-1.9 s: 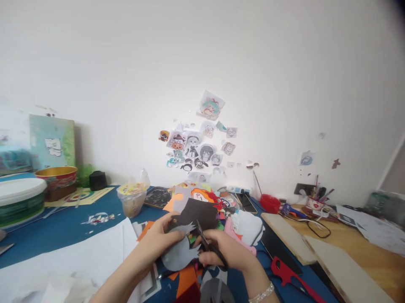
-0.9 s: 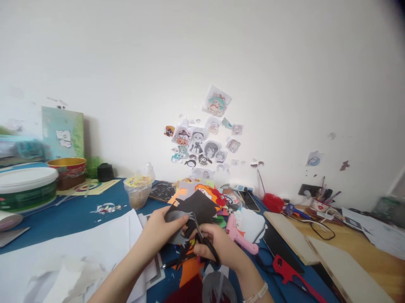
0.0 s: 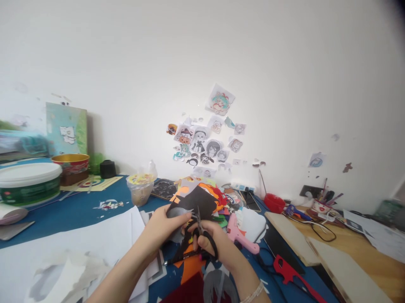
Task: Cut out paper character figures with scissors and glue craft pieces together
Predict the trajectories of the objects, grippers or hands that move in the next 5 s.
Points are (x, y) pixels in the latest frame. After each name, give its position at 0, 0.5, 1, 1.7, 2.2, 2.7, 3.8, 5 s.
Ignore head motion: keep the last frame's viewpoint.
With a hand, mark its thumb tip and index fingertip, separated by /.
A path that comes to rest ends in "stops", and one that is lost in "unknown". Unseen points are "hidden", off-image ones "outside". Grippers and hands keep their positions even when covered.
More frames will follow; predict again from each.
black scissors: (202, 231) (202, 237) (204, 241) (204, 241) (206, 241) (205, 244) (211, 242) (222, 245)
gray hair-shaped paper cutout: (179, 217) (177, 217) (181, 221) (181, 219) (180, 221) (179, 230) (188, 247) (202, 248)
black craft paper sheet: (199, 204) (198, 205) (200, 212) (200, 211) (200, 213) (199, 218) (203, 210) (203, 206)
left hand: (192, 213)/(188, 216) (188, 212)/(184, 217) (192, 219)/(186, 226) (190, 219)/(184, 225) (188, 220)/(183, 225) (189, 226)/(186, 233) (199, 224)/(197, 230) (204, 221)/(206, 219)
right hand: (198, 240)/(190, 234) (194, 251)/(190, 243) (194, 264)/(191, 240) (192, 262)/(191, 244) (194, 262)/(193, 246) (195, 268)/(195, 248) (201, 260)/(193, 240) (204, 235)/(199, 235)

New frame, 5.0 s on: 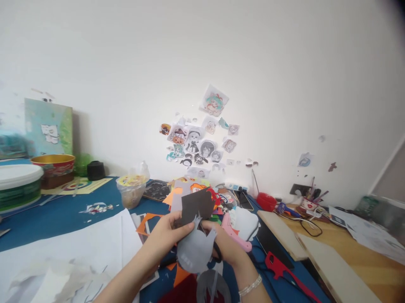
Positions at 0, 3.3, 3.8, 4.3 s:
black scissors: (215, 245) (191, 238) (193, 235) (192, 234)
gray hair-shaped paper cutout: (195, 249) (165, 236) (163, 231) (161, 227)
left hand: (197, 222)/(199, 219) (187, 219)/(182, 222) unknown
right hand: (197, 236)/(192, 236) (176, 232)/(173, 238) (174, 249)/(175, 236) (179, 244)/(174, 239)

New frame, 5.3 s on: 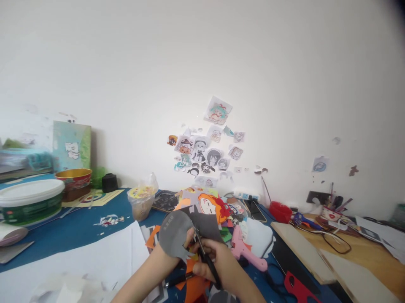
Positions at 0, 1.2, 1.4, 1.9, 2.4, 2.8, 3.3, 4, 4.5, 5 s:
black scissors: (204, 253) (208, 250) (209, 253) (210, 260) (211, 258) (212, 257) (215, 257) (217, 258) (216, 257) (217, 263)
gray hair-shaped paper cutout: (175, 234) (180, 241) (181, 247) (185, 264) (190, 269) (193, 269) (193, 268) (198, 265) (200, 264) (203, 262)
black craft paper sheet: (205, 226) (208, 221) (206, 222) (205, 225) (204, 224) (204, 223) (205, 220) (209, 219) (208, 218) (205, 217)
left hand: (192, 228)/(187, 238) (178, 213)/(188, 213) (187, 228)/(192, 228) (199, 236)/(198, 237) (202, 235)/(203, 238) (203, 232)/(204, 229) (204, 231)/(204, 228) (203, 229)/(204, 229) (203, 228)/(203, 231) (202, 227)/(203, 226)
right hand: (189, 273)/(191, 256) (196, 268)/(198, 254) (200, 266)/(198, 258) (207, 275)/(198, 264) (208, 276)/(194, 255) (208, 275)/(197, 258) (202, 271)/(194, 256) (203, 267)/(197, 256) (198, 257)/(196, 256) (201, 243)/(197, 255)

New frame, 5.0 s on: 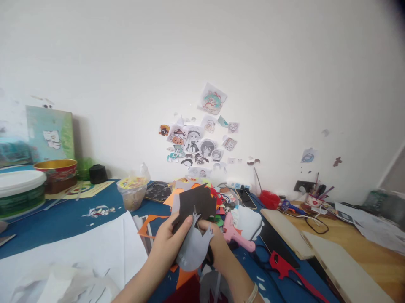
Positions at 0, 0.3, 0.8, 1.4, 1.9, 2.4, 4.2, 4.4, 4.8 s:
black scissors: (208, 247) (206, 245) (197, 246) (197, 247) (204, 235) (200, 236) (199, 240) (199, 239) (196, 238)
gray hair-shaped paper cutout: (194, 247) (189, 246) (163, 265) (162, 267) (168, 238) (172, 220) (174, 217) stops
black craft paper sheet: (196, 205) (198, 206) (191, 221) (191, 222) (197, 218) (201, 214) (204, 221) stops
left hand: (193, 215)/(195, 214) (191, 214)/(193, 218) (182, 233)/(186, 239) (184, 231)/(187, 237) unknown
right hand: (192, 230)/(188, 241) (192, 237)/(189, 238) (194, 261)/(189, 256) (194, 262)/(191, 257) (192, 240)/(191, 236) (191, 249)/(184, 238) (190, 250)/(184, 236) (185, 248)/(184, 236) (185, 246)/(182, 235)

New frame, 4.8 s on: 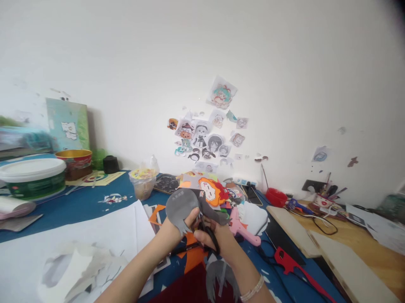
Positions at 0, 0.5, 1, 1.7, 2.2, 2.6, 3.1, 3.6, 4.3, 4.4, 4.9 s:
left hand: (198, 208)/(200, 206) (197, 208)/(195, 213) (196, 207)/(196, 212) (195, 206)/(194, 215) (195, 207)/(195, 210) (195, 206)/(195, 214) (196, 208)/(198, 211) (195, 207)/(198, 209) (196, 205)/(195, 198) (196, 206)/(196, 201) (194, 206)/(196, 215)
right hand: (194, 235)/(191, 224) (192, 235)/(191, 227) (193, 234)/(184, 215) (191, 240)/(190, 226) (193, 237)/(188, 226) (192, 240)/(188, 226) (193, 237)/(189, 222) (191, 236)/(190, 223) (191, 240)/(188, 222) (191, 241)/(188, 221) (193, 239)/(192, 227)

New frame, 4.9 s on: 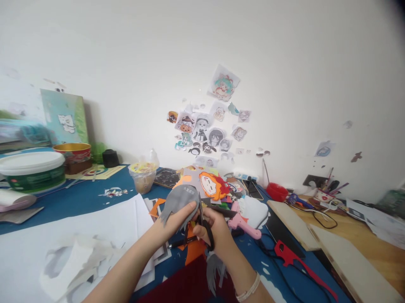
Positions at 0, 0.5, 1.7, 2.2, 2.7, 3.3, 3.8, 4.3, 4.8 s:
black scissors: (203, 221) (203, 221) (203, 220) (202, 220) (201, 223) (200, 224) (211, 211) (214, 207) (220, 206)
gray hair-shaped paper cutout: (182, 203) hidden (183, 205) (181, 206) (179, 209) (177, 209) (183, 206) (188, 204) (199, 207)
black craft paper sheet: (214, 210) hidden (193, 235) (191, 236) (190, 237) (189, 237) (188, 238) stops
right hand: (193, 233)/(192, 220) (193, 231)/(191, 218) (195, 229)/(190, 221) (192, 230)/(191, 224) (192, 234)/(190, 227) (189, 238)/(193, 229) (202, 217)/(205, 201) (201, 214)/(206, 196) (207, 208)/(210, 199)

